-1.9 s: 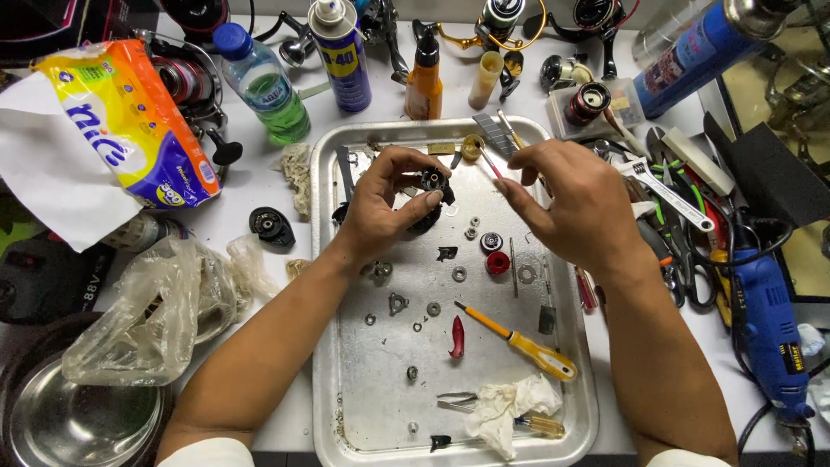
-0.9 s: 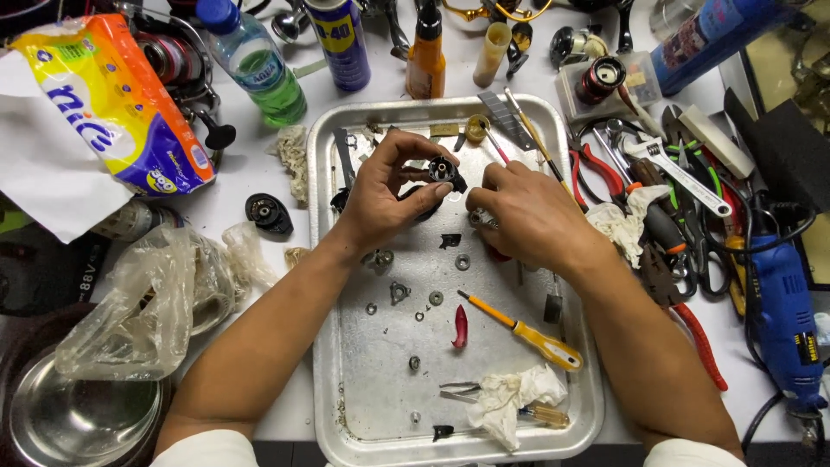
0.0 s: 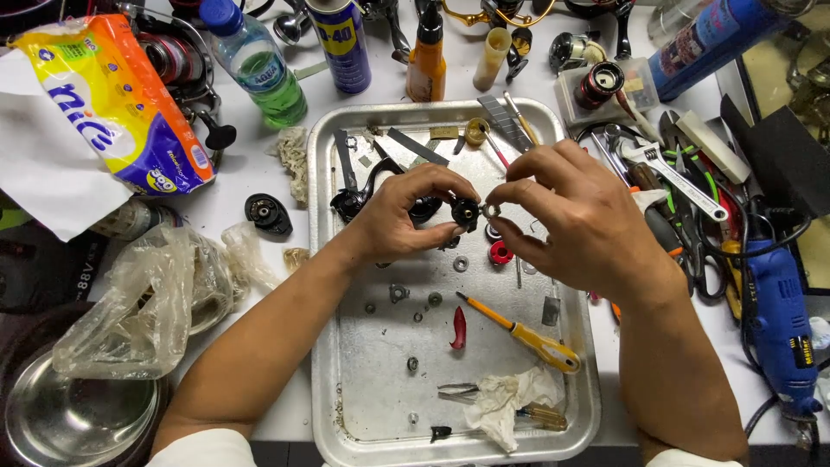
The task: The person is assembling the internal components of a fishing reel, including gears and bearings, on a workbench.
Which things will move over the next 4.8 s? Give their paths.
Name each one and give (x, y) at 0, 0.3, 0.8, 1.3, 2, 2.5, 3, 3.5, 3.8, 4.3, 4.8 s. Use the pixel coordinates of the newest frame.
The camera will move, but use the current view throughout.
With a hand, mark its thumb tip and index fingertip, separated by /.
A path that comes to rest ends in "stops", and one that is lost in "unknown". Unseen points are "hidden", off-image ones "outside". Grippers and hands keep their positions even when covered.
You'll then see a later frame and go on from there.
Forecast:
black fishing reel body: (464, 213) (466, 222) (467, 224) (463, 227) (465, 232) (465, 241) (464, 243) (465, 243) (466, 225) (459, 205) (455, 201)
small silver bearing: (490, 210) (486, 218) (487, 218) (469, 228) (471, 236) hidden hidden hidden (465, 224) (458, 205) (455, 201)
left hand: (459, 226)/(473, 197) (463, 235)/(477, 206) (463, 238)/(479, 208) (467, 241)/(478, 212) (467, 248)/(482, 219) (468, 253)/(485, 224) (467, 254)/(486, 227) (465, 253)/(484, 224) (464, 242)/(475, 209) (464, 221)/(455, 188) (464, 218)/(446, 185)
right hand: (486, 218)/(495, 195) (480, 223)/(488, 201) (488, 225)/(493, 202) (474, 237)/(475, 212) (472, 240)/(477, 228) (482, 238)/(478, 235) (483, 242)/(471, 235) (484, 243)/(465, 229) (509, 213)/(499, 179) (486, 226)/(493, 190) (448, 222)/(470, 188)

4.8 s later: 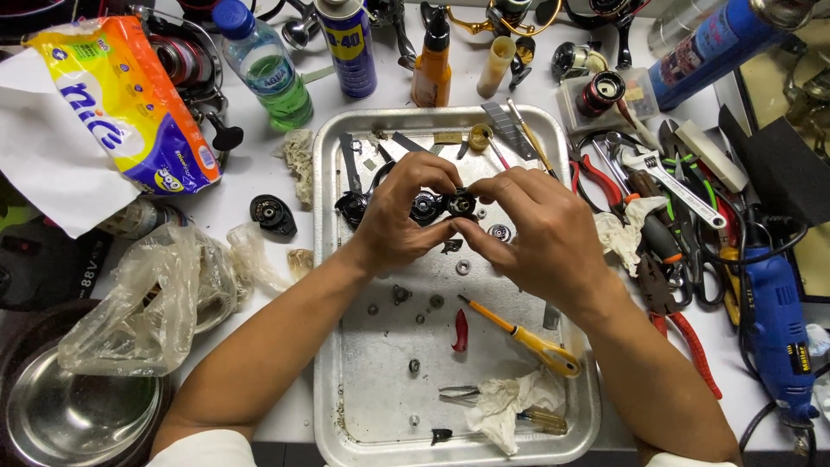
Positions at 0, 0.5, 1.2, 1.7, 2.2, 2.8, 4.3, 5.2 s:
black fishing reel body: (460, 204) (466, 218) (465, 222) (452, 196) (451, 190) (457, 196) (457, 218) (452, 188)
small silver bearing: (462, 204) hidden hidden (456, 196) (455, 188) (461, 195) (475, 218) hidden
left hand: (469, 221)/(452, 187) (471, 258)/(481, 173) (475, 253)/(481, 204) (470, 220)/(470, 172) (466, 206)/(469, 166) (469, 211)/(472, 174) (467, 235)/(478, 203) (460, 208)/(458, 172)
right hand: (454, 225)/(476, 191) (471, 239)/(473, 211) (483, 240)/(465, 207) (470, 220)/(480, 205) (462, 207)/(483, 210) (472, 198)/(473, 197) (485, 222)/(488, 213) (489, 236)/(488, 219)

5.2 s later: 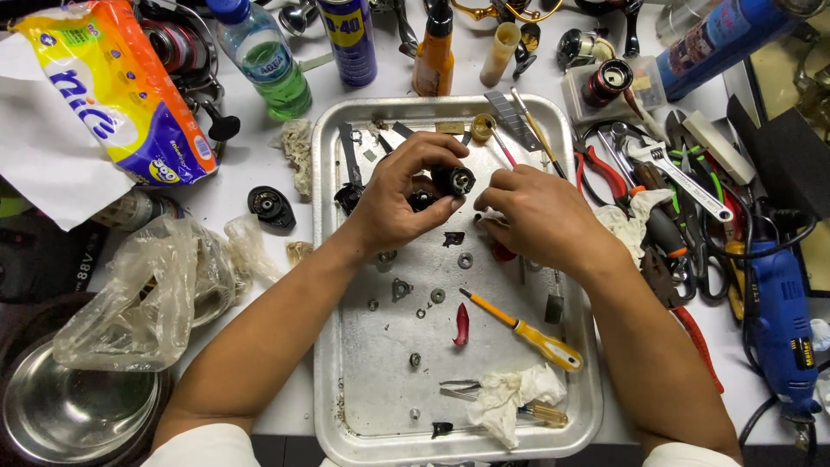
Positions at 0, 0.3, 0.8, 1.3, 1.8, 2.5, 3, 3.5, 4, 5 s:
black fishing reel body: (454, 180) (457, 184) (457, 185) (458, 189) (458, 192) (466, 196) stops
small silver bearing: hidden hidden (503, 203) (484, 189) (476, 192) (481, 196) (482, 199) (483, 197) (480, 198) hidden
left hand: (462, 201)/(461, 164) (463, 203)/(466, 168) (465, 202)/(465, 168) (469, 206)/(470, 170) (470, 207)/(473, 173) (470, 208)/(478, 181) (471, 211)/(482, 184) (473, 211)/(485, 186) (471, 212)/(481, 182) (472, 215)/(475, 188)
right hand: (491, 229)/(491, 212) (482, 227)/(484, 214) (500, 208)/(500, 190) (489, 191)/(489, 179) (492, 187)/(486, 188) (492, 194)/(494, 192) (495, 200)/(501, 195) (491, 198)/(500, 197) (486, 201)/(489, 194) (484, 200)/(490, 198)

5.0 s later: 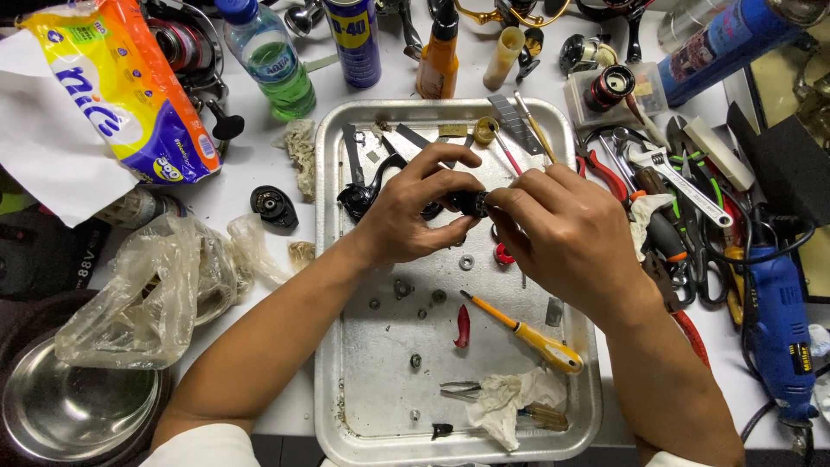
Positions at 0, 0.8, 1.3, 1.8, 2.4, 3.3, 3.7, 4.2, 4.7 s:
right hand: (489, 202)/(495, 201) (526, 284)/(524, 266) unknown

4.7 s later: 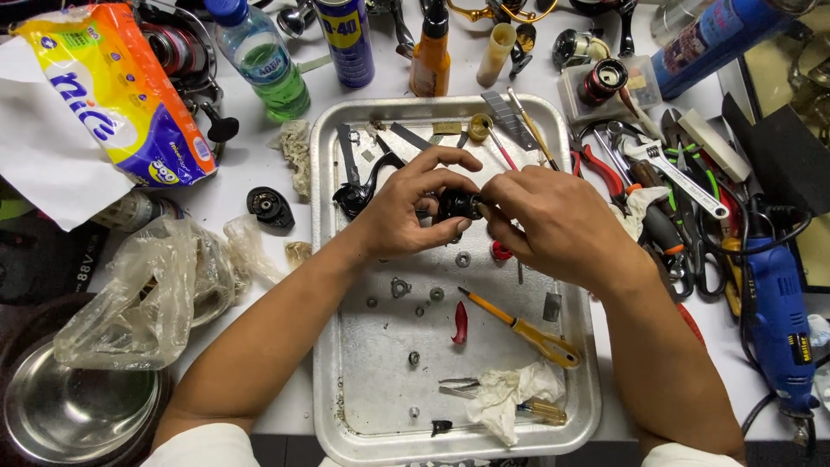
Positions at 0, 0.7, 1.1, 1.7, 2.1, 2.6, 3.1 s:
black fishing reel body: (459, 205) (458, 194) (451, 176) (447, 174) (448, 175) (461, 195) (463, 200)
small silver bearing: hidden (468, 194) (456, 176) (452, 174) (454, 175) (471, 197) hidden
flat silver ring bearing: (463, 259) (463, 259) (463, 259) (475, 239) (484, 223) (497, 200) (485, 200)
left hand: (469, 223)/(479, 192) (467, 214)/(471, 179) (459, 196)/(462, 161) (456, 192)/(457, 158) (457, 194)/(458, 159) (469, 213)/(472, 177) (477, 218)/(478, 187)
right hand: (483, 213)/(499, 208) (501, 183)/(525, 191) (517, 193)/(521, 177) (473, 261)/(475, 245) (470, 267)/(468, 252) (495, 208)/(503, 191) (482, 205)/(496, 188)

